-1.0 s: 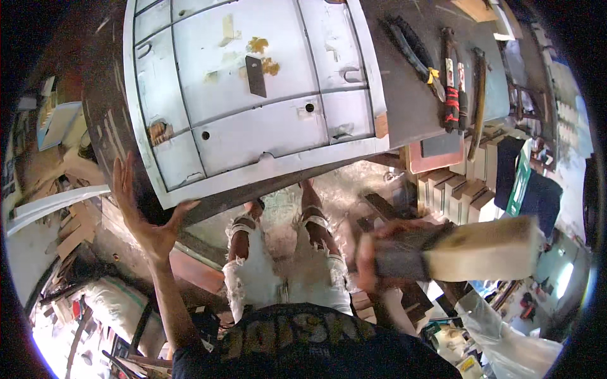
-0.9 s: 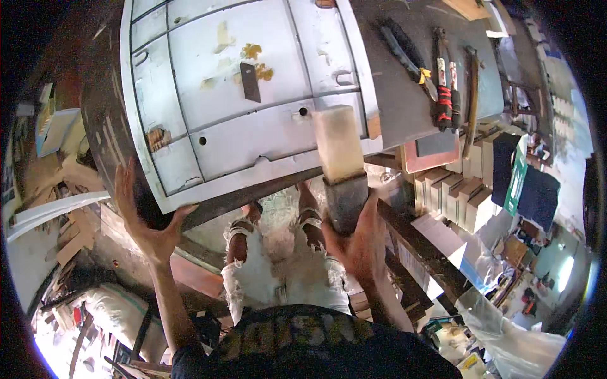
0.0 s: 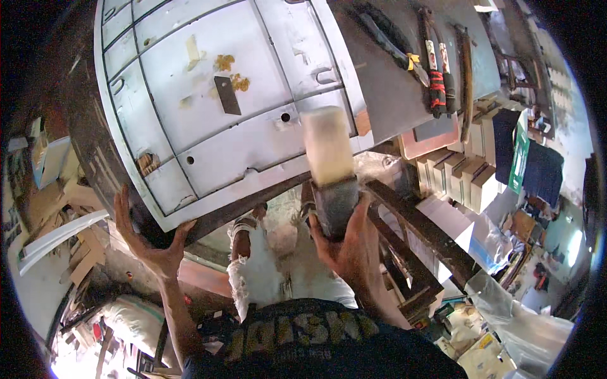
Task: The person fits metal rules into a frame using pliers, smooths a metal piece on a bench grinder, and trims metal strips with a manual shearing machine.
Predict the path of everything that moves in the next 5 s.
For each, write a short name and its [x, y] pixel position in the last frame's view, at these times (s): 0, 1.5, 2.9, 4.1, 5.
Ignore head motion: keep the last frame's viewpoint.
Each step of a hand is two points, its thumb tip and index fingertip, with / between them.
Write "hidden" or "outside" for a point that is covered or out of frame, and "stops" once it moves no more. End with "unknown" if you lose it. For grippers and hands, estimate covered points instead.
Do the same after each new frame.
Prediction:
wooden block with dark end: [331, 172] [454, 22] stops
black and yellow cutting pliers: [396, 47] [357, 16] [400, 66] [401, 55] [424, 47]
white die board with metal rules: [216, 71] [186, 46] stops
left hand: [195, 219]/[123, 194] [337, 117]/[337, 51] [194, 233]/[177, 105] [199, 233]/[170, 101] [326, 108]/[346, 50]
right hand: [320, 227]/[345, 197] [359, 17]/outside [449, 32]/[454, 29] [448, 26]/[447, 16] outside

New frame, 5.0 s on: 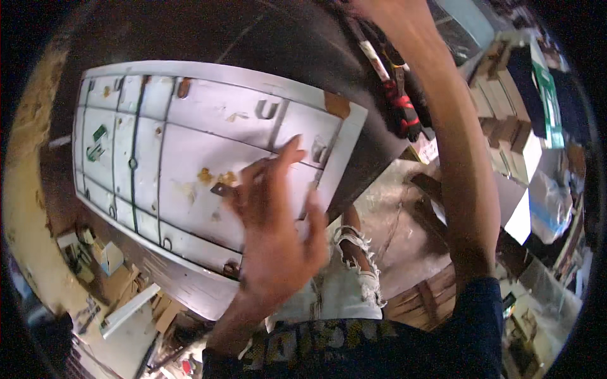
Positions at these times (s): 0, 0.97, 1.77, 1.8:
black and yellow cutting pliers: [394, 59] [357, 44] stops
left hand: [305, 199]/[296, 140] [317, 288]/[310, 276] [289, 347]/[281, 337] [288, 350]/[279, 341]
right hand: outside [398, 201]/[396, 195] [288, 345]/[285, 335] [283, 350]/[281, 341]

